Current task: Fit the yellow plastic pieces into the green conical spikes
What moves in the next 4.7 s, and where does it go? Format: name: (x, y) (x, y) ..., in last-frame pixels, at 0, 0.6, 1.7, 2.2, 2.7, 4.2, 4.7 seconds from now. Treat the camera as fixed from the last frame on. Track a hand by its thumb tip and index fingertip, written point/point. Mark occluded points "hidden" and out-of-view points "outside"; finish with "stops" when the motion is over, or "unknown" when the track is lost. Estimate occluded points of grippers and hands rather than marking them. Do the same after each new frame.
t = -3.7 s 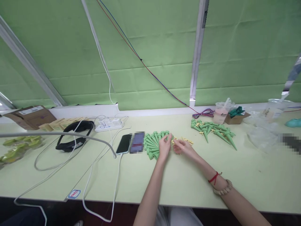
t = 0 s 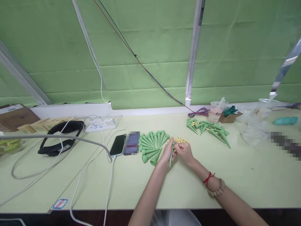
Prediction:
green conical spike: (172, 154) (176, 148) (172, 141) (171, 144) (173, 149) (167, 141) (167, 142)
left hand: (175, 136)/(177, 148) (178, 139)/(175, 140) (177, 139)/(176, 136) (178, 138)/(175, 137) (179, 139)/(177, 138) (172, 136)/(171, 135) (173, 136)/(171, 136)
right hand: (175, 143)/(177, 155) (179, 137)/(180, 150) (178, 137)/(181, 148) (179, 140)/(178, 150) (180, 140)/(180, 150) (173, 141)/(175, 144) (173, 141)/(177, 145)

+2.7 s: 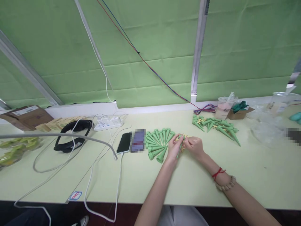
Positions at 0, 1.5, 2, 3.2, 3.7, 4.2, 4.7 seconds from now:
green conical spike: (179, 146) (172, 138) stops
yellow plastic piece: (183, 141) (179, 140) (179, 140) (180, 138) (178, 137) (178, 139) (179, 139)
left hand: (184, 136)/(182, 135) (178, 133)/(176, 132) stops
right hand: (185, 137)/(186, 147) (179, 138)/(181, 141) (179, 138)/(182, 142) (178, 139)/(180, 139) stops

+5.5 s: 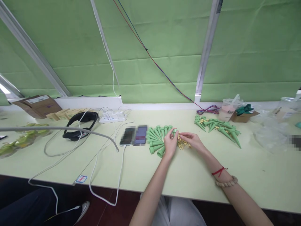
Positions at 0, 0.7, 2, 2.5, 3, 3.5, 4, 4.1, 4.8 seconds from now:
green conical spike: (174, 134) (173, 135) (173, 135) (173, 138) (173, 140) (174, 143) stops
right hand: (180, 136)/(179, 135) (180, 137)/(180, 135) (180, 136)/(179, 134) (180, 137)/(180, 135) (181, 136)/(180, 133) (185, 134)/(184, 133) (184, 133)/(183, 136) (184, 133)/(183, 137) (184, 135)/(184, 140)

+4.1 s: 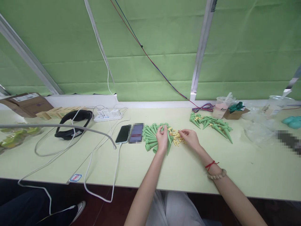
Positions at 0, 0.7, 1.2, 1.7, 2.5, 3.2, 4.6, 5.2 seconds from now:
left hand: (167, 124)/(165, 125) (167, 125)/(165, 126) (168, 125)/(166, 125) (172, 127)/(173, 126) (172, 127)/(173, 127) (172, 126)/(176, 127) (173, 126)/(176, 126) (175, 128)/(176, 128)
right hand: (179, 131)/(179, 134) (179, 132)/(179, 137) (178, 132)/(178, 133) (174, 133)/(173, 134) (173, 133)/(175, 135) (175, 131)/(176, 138) (175, 133)/(173, 139) (173, 137)/(176, 144)

